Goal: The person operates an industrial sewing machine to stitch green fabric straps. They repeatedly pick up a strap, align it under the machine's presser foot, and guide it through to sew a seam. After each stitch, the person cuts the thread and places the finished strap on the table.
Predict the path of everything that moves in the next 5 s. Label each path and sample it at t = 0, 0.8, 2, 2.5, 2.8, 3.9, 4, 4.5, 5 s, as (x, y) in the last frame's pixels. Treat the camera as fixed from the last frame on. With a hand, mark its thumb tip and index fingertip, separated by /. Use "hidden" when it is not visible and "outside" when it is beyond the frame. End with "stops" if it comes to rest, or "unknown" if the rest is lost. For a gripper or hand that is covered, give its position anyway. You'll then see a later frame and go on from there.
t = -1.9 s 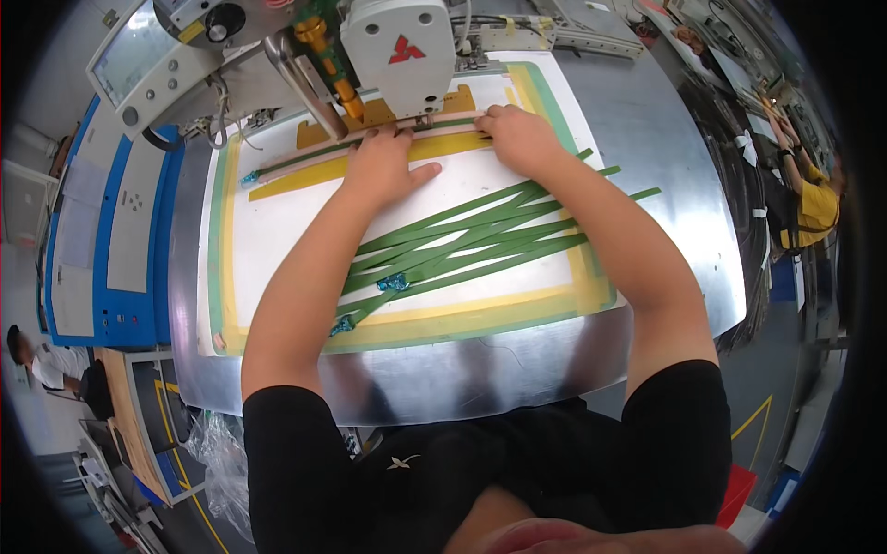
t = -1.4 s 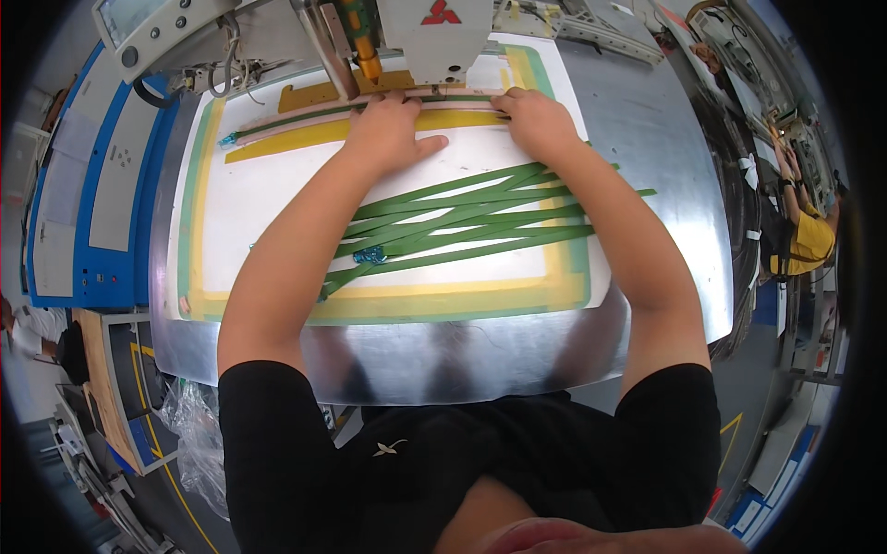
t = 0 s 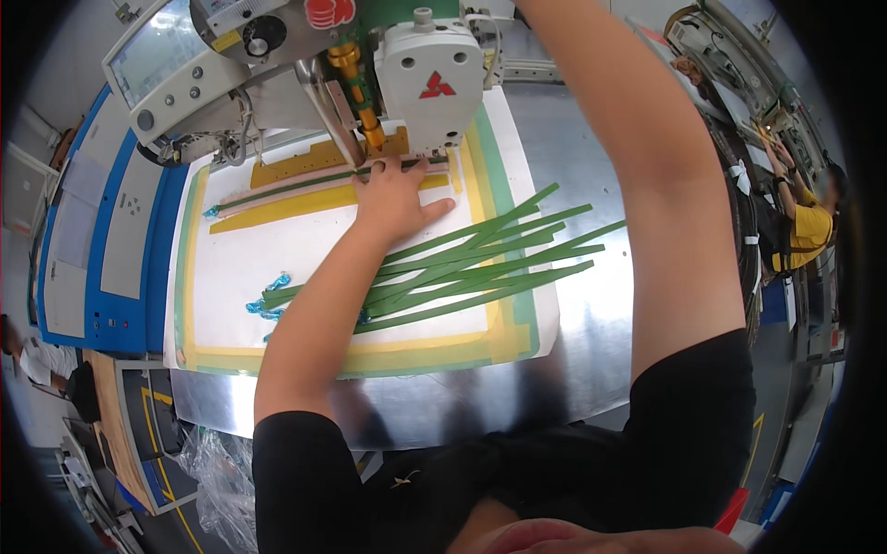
green strap with blue clasp: (326, 177) (332, 171) (276, 264) (271, 299) (282, 280) (519, 236) (519, 238) (526, 240) (569, 204)
black thread snips: hidden hidden (451, 172) (427, 169) (438, 311) (607, 229) (610, 227) (624, 228) (700, 201)
left hand: (446, 206)/(423, 165) (266, 194)/(253, 183) (156, 363)/(150, 351) (142, 387)/(141, 365) (190, 323)/(217, 282) (413, 313)/(417, 276) (412, 321)/(416, 279) (398, 326)/(402, 276) (292, 328)/(307, 278)
right hand: outside outside (456, 181)/(450, 162) (426, 175)/(421, 161) (385, 338)/(374, 327) (580, 190)/(527, 176) (579, 191)/(526, 181) (612, 184)/(548, 171) (704, 139)/(654, 125)

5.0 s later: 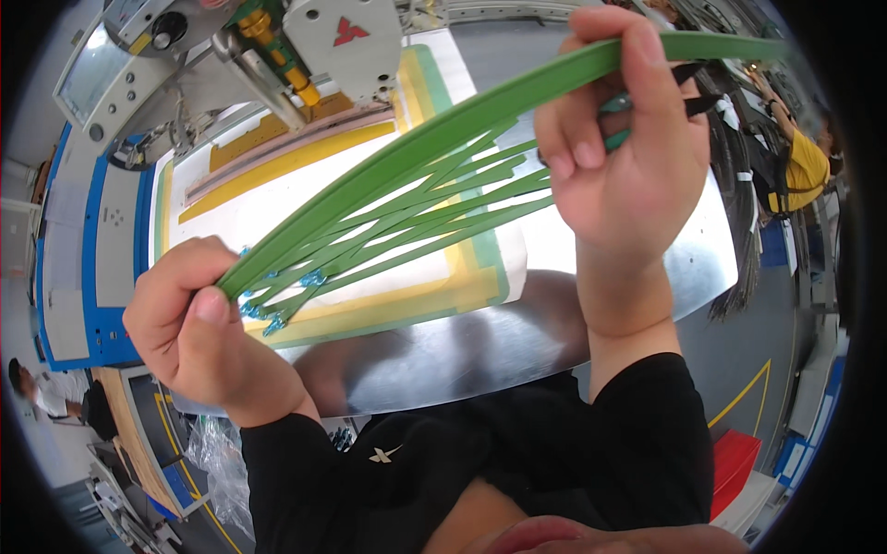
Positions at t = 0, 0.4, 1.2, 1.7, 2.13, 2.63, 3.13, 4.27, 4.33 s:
green strap with blue clasp: (464, 120) (538, 65) (548, 58) (561, 50) (553, 48) (546, 46) (530, 44) (337, 312) (341, 315)
black thread snips: (658, 105) (700, 104) (741, 126) (757, 134) (768, 142) (784, 154) (788, 165) hidden hidden
left hand: (210, 302)/(229, 252) (156, 266)/(173, 237) (129, 245)/(141, 224) (122, 228)/(131, 215) (123, 221)/(129, 211) (128, 214)/(132, 206) (135, 204)/(138, 196) (231, 338)/(232, 330) (244, 346)/(244, 336)
right hand: (650, 30)/(578, 19) (701, 33)/(612, 4) (751, 63)/(662, 9) (773, 71)/(691, 8) (788, 86)/(710, 20) (804, 104)/(737, 32) (794, 98)/(752, 44) (535, 225)/(543, 199) (517, 236)/(518, 196)

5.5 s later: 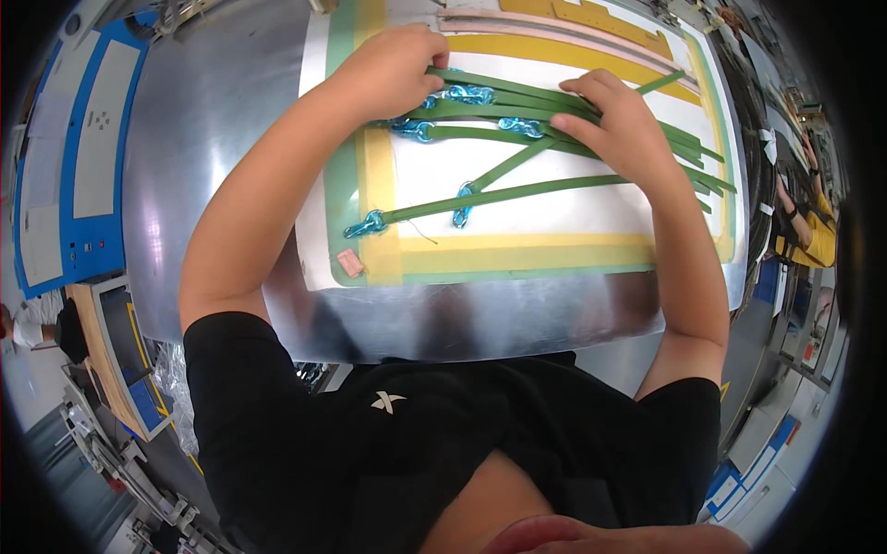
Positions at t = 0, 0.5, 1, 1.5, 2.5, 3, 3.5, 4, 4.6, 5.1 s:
green strap with blue clasp: (547, 94) (523, 41) (549, 67) (569, 52) (550, 40) (562, 31) (570, 33) stops
left hand: (436, 76)/(433, 62) (296, 38)/(293, 29) (357, 70)/(361, 53) (448, 44)/(448, 30) (420, 35)/(423, 22) (415, 32)/(432, 18) (424, 37)/(440, 19) (423, 43)/(440, 18) (428, 48)/(437, 19) (420, 48)/(433, 16)
right hand: (558, 123)/(568, 90) (608, 82)/(614, 73) (677, 112)/(679, 104) (482, 53)/(478, 38) (498, 35)/(494, 23) (506, 26)/(486, 19) (499, 24)/(477, 19) (498, 25)/(472, 24) (552, 40)/(528, 31) (667, 82)/(648, 63)

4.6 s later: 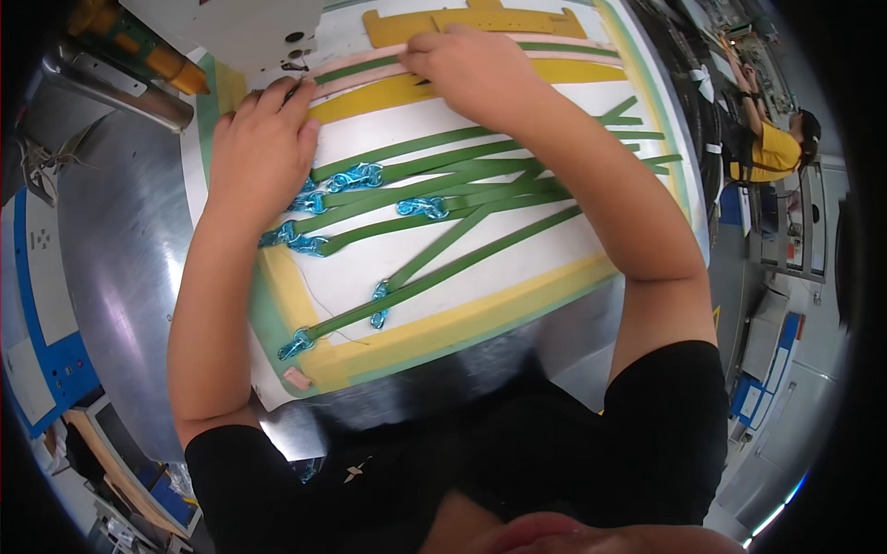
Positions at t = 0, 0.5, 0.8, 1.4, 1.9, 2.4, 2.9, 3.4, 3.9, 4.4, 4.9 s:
black thread snips: (430, 82) (429, 69) (429, 62) (429, 44) (387, 61) (405, 71) hidden hidden hidden hidden hidden
left hand: (306, 123)/(307, 84) (298, 125)/(303, 82) (300, 125)/(304, 82) (318, 122)/(309, 83) (325, 123)/(315, 89) (323, 124)/(313, 87) (303, 126)/(305, 75) (307, 141)/(302, 103) (318, 132)/(299, 82) (322, 126)/(302, 80) (326, 126)/(306, 82)
right hand: (441, 65)/(413, 62) (583, 67)/(558, 51) (625, 72)/(607, 57) (383, 37)/(367, 43) (326, 63)/(337, 64) (394, 78)/(378, 69) (388, 75)/(374, 76) (383, 77)/(356, 67) (384, 76)/(366, 75) (387, 75)/(366, 67) (391, 79)/(370, 69)

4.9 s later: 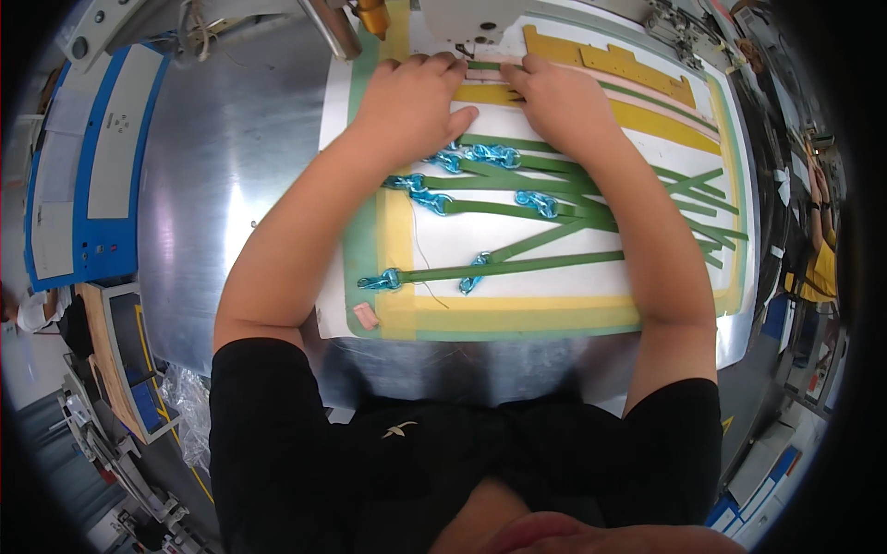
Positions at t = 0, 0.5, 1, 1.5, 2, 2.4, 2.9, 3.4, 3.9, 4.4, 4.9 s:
green strap with blue clasp: (601, 84) (608, 87) (609, 87) (609, 79) (591, 78) (568, 70) (552, 66) (547, 62) stops
left hand: (467, 108)/(460, 65) (469, 112)/(460, 68) (463, 109)/(458, 66) (493, 111)/(470, 85) (490, 103)/(460, 83) (494, 97)/(463, 65) (503, 96)/(473, 58) (526, 95)/(493, 58) (546, 97)/(506, 68) (567, 106)/(538, 66) (602, 118)/(568, 78)
right hand: (531, 90)/(515, 75) (532, 96)/(515, 75) (520, 93)/(513, 77) (519, 91)/(511, 73) (591, 101)/(571, 74) (567, 94)/(550, 72) (581, 94)/(561, 75) (586, 96)/(574, 81) (614, 101)/(608, 90) (623, 103)/(620, 95) (624, 105)/(621, 96)

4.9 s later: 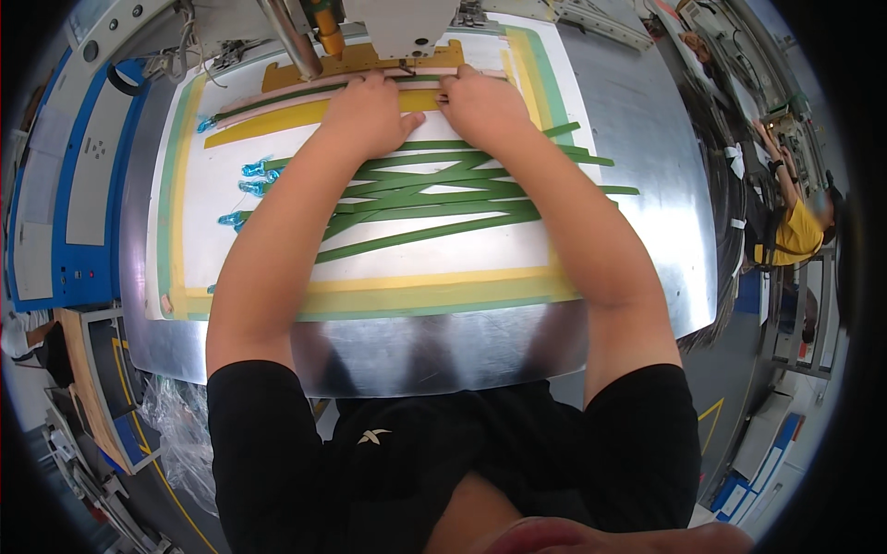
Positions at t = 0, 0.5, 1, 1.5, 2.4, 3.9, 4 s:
green strap with blue clasp: (353, 83) (346, 85) (336, 88) (326, 90) (327, 90) (346, 84) (346, 84)
bunch of green straps with blue clasps: (409, 183) (409, 183) (409, 183) (409, 183) (409, 183) (435, 177) (436, 176)
left hand: (418, 117)/(388, 90) (415, 116)/(392, 86) (452, 116)/(426, 84) (442, 117)/(418, 84) (248, 129)/(242, 112) (258, 127)/(251, 106) (262, 127)/(255, 106)
right hand: (446, 98)/(450, 91) (474, 98)/(483, 95) (462, 102)/(470, 95) (463, 108)/(465, 91) (472, 106)/(476, 85) (466, 235)/(452, 146) (465, 232)/(454, 147)

